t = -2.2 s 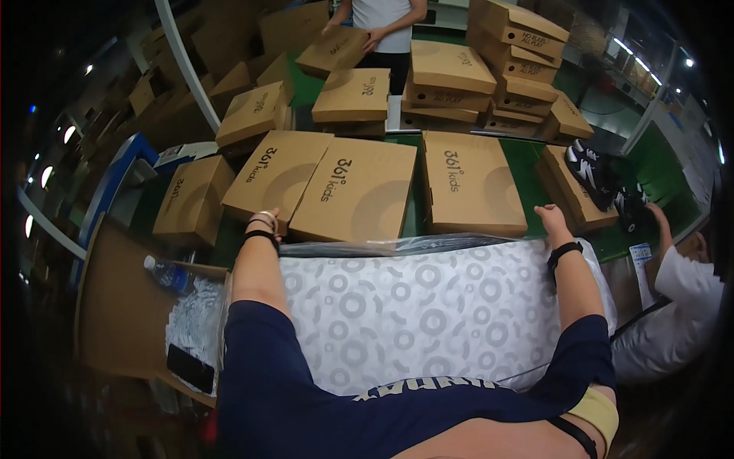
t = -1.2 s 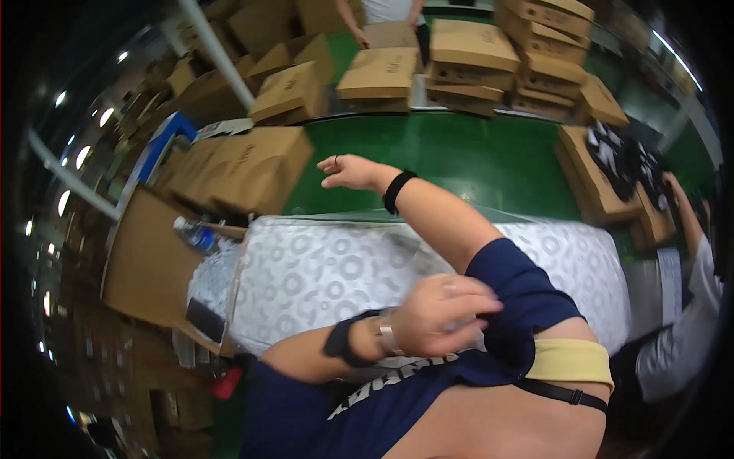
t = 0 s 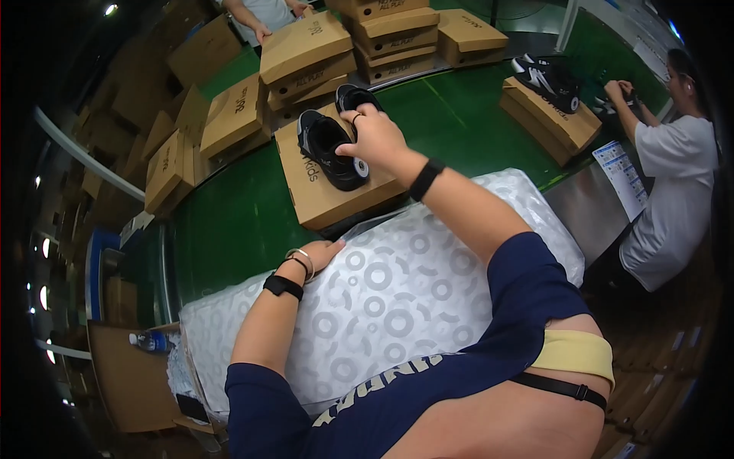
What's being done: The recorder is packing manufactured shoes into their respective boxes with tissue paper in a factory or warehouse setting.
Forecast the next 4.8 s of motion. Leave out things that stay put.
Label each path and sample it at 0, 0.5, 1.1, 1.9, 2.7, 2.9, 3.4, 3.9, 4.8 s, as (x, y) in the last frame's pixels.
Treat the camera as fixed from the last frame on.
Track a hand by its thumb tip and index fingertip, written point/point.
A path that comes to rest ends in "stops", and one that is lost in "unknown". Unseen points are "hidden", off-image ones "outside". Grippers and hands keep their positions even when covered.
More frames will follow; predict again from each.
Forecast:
black and silver sneaker: (330, 149) (289, 339) (309, 350) (328, 332) (328, 332) (328, 332) hidden hidden hidden
black and silver sneaker: (356, 101) (356, 101) (356, 101) (356, 101) (356, 101) (356, 101) (356, 101) (337, 126) (401, 318)
white patterned tissue sheet: (384, 293) (384, 293) (384, 293) (384, 293) (384, 293) (317, 321) (401, 273) (372, 292) (437, 265)
left hand: (345, 244)/(334, 253) (325, 304)/(254, 306) (236, 377)/(217, 376) (239, 377)/(218, 374) (239, 382)/(220, 375) (227, 377)/(211, 366) (343, 357)/(329, 314) (369, 339)/(370, 302) (355, 329)/(350, 291)
right hand: (347, 147)/(348, 115) (345, 295)/(323, 240) (308, 276)/(311, 264) (377, 233)/(393, 202) (378, 238)/(394, 202) (362, 237)/(371, 199) (444, 261)/(446, 228) (322, 145)/(337, 119) (546, 262)/(550, 251)

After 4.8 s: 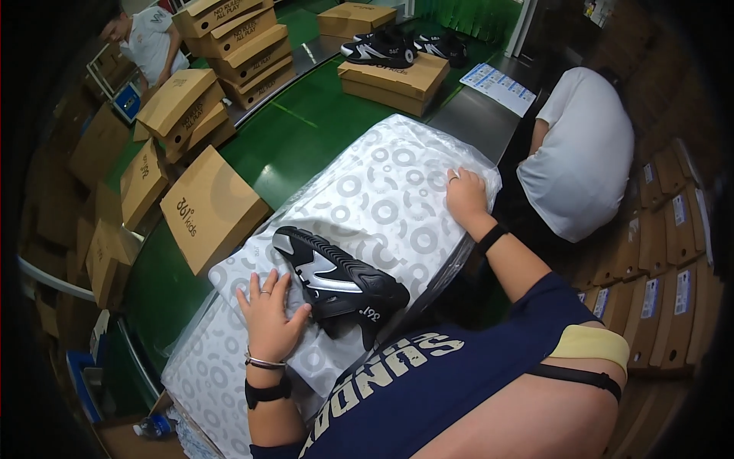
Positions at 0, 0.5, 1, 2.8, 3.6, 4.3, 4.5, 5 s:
brown 361° kids shoebox: (213, 209) (213, 209) (193, 223) (263, 167) (263, 167) (263, 167) (252, 169) (256, 183)
black and silver sneaker: (341, 281) hidden hidden (276, 215) hidden hidden hidden hidden
white patterned tissue sheet: (361, 235) (313, 254) (289, 322) (236, 180) (230, 201) (230, 201) (230, 201) hidden
small white desiccant packet: hidden hidden hidden hidden hidden (154, 257) (242, 188) hidden
left hand: (306, 310)/(286, 277) (218, 279)/(222, 259) (176, 289)/(175, 290) (233, 220)/(216, 208) (206, 446)/(209, 448) (154, 297)/(151, 294) (185, 243)/(194, 256) (253, 229)/(235, 219)
right hand: (452, 181)/(452, 171) (339, 330)/(331, 307) (256, 218)/(242, 192) (279, 192)/(277, 170) (307, 258)/(287, 228) (343, 165)/(357, 150) (296, 186)/(300, 154) (401, 90)/(409, 91)

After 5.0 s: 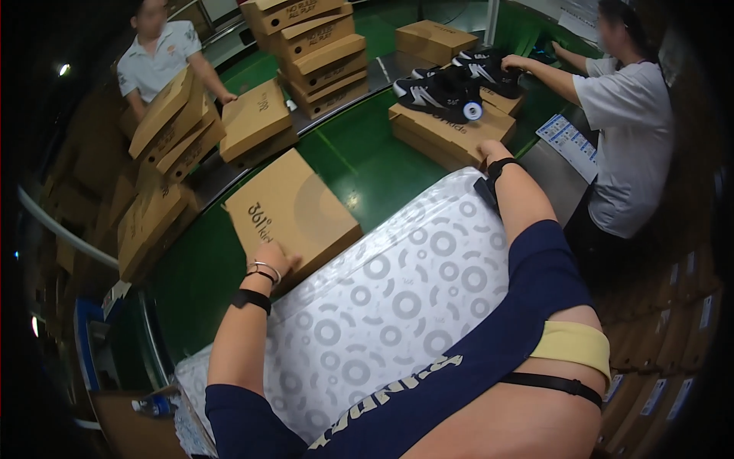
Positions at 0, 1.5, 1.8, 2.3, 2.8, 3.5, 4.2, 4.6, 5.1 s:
brown 361° kids shoebox: (292, 218) (178, 283) stops
brown 361° kids shoebox: (451, 133) (252, 242) stops
black and silver sneaker: (437, 99) (237, 228) (246, 225) (224, 267) outside (255, 451) hidden hidden hidden
black and silver sneaker: (450, 77) (309, 190) (312, 197) (296, 183) (296, 183) (296, 183) (296, 183) (282, 210) (346, 369)
white patterned tissue sheet: (384, 304) (384, 304) (384, 304) (384, 304) (384, 304) (384, 304) (348, 309) (359, 324) (336, 362)
left hand: (284, 269)/(267, 254) (262, 215)/(254, 210) (257, 191)/(251, 189) (272, 255)/(260, 243) (235, 396)/(214, 370) (246, 436)/(227, 436) (304, 380)/(288, 354) (340, 356)/(329, 326) (324, 343)/(313, 310)
right hand: (454, 140)/(461, 140) (304, 183)/(311, 164) (292, 179)/(286, 174) (275, 229)/(260, 220) (222, 361)/(212, 323) (282, 314)/(285, 287) (378, 266)/(368, 258) (287, 224)/(291, 187) (391, 380)/(381, 378)

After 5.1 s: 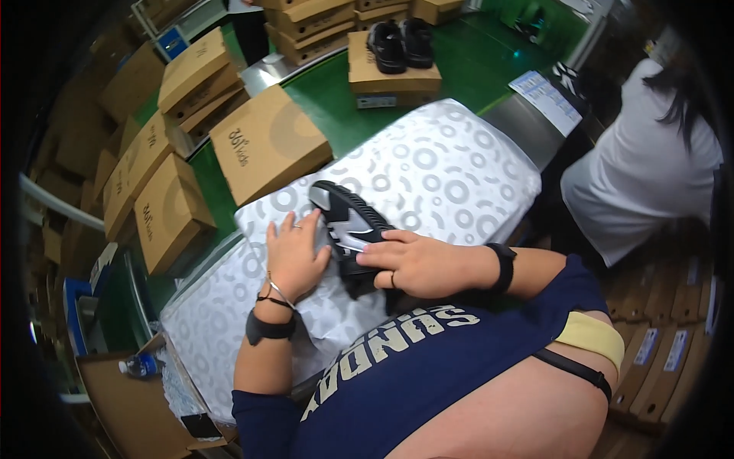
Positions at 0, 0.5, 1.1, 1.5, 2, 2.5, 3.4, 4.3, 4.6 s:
brown 361° kids shoebox: (270, 143) (270, 143) (270, 143) (270, 143) (270, 143) (270, 143) (295, 110) (274, 129) (274, 129)
black and silver sneaker: (356, 233) (361, 299) (361, 299) (361, 299) (361, 299) hidden hidden hidden hidden
white patterned tissue sheet: (333, 287) (333, 259) (327, 250) (330, 253) (353, 243) (333, 236) (333, 236) (334, 248) (322, 253)
left hand: (325, 249)/(316, 214) outside outside outside (343, 445)/(346, 395) (290, 335)/(264, 290) (221, 163)/(249, 179) (310, 298)/(273, 252) (306, 287)/(267, 253)
right hand: (395, 281)/(385, 280) (491, 191)/(499, 182) (492, 190)/(498, 182) (486, 175)/(485, 166) (409, 353)/(400, 359) (356, 116)/(356, 114) (338, 81)/(339, 102) (341, 209)/(322, 166) (383, 262)/(368, 221)

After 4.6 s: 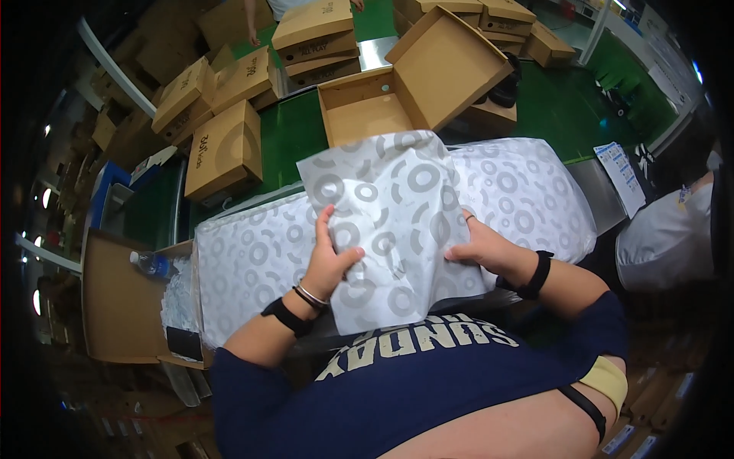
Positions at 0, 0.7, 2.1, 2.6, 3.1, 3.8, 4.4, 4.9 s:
brown 361° kids shoebox: (392, 98) (392, 98) (392, 98) (334, 121) (355, 115) (297, 121) stops
brown 361° kids shoebox: (493, 112) (493, 112) (493, 112) (493, 112) (459, 93) (390, 111) stops
black and silver sneaker: (478, 71) (478, 71) (478, 71) (478, 71) (463, 67) (433, 69) (416, 75) (326, 153)
black and silver sneaker: (506, 83) (506, 83) (506, 83) (506, 83) (492, 70) (459, 74) (427, 88) (427, 88)
white patterned tissue sheet: (388, 227) (357, 88) (346, 121) hidden hidden hidden hidden hidden
left hand: (363, 250)/(336, 207) (290, 55)/(312, 59) (138, 258)/(141, 262) (295, 133)/(304, 162) (358, 181)/(336, 136) (418, 86)/(402, 65) (396, 77)/(385, 66) (261, 162)/(295, 146)
right hand: (446, 255)/(440, 216) (423, 38)/(404, 48) (419, 168)/(418, 157) (376, 158)/(387, 127) (471, 107)/(474, 122) (455, 70)/(448, 59) (415, 68)/(412, 58) (303, 146)/(313, 90)

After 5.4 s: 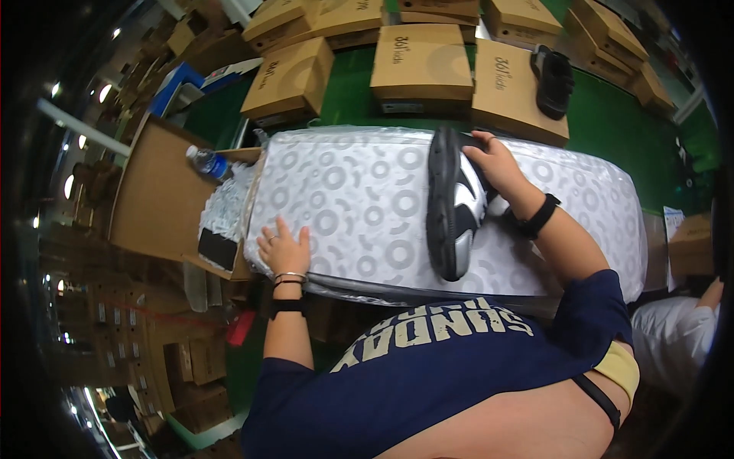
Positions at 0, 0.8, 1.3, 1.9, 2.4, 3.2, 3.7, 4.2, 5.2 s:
brown 361° kids shoebox: (516, 92) (516, 92) (516, 92) (516, 92) (516, 92) (516, 92) (516, 92) (516, 92) (475, 75)
black and silver sneaker: (552, 80) (552, 80) (552, 80) (552, 80) (557, 187) (539, 216) (539, 216) (539, 216) hidden
white patterned tissue sheet: (407, 212) (403, 212) (391, 193) (502, 210) (468, 228) (546, 203) (555, 199) (537, 196) (467, 198)
left hand: (303, 230)/(275, 218) (307, 228)/(289, 214) (403, 176)/(389, 139) (481, 224)/(494, 192) (479, 197)/(491, 161) (483, 199)/(491, 162) (487, 194)/(493, 160) (510, 140)/(500, 127) (414, 81)/(423, 94)
right hand: (465, 147)/(471, 133) (472, 145)/(479, 137) (413, 106)/(429, 76) (553, 97)/(567, 76) (534, 242)/(539, 236) (617, 269)/(616, 268) (617, 268)/(615, 269) (509, 276)/(516, 269) (497, 112)/(505, 93)

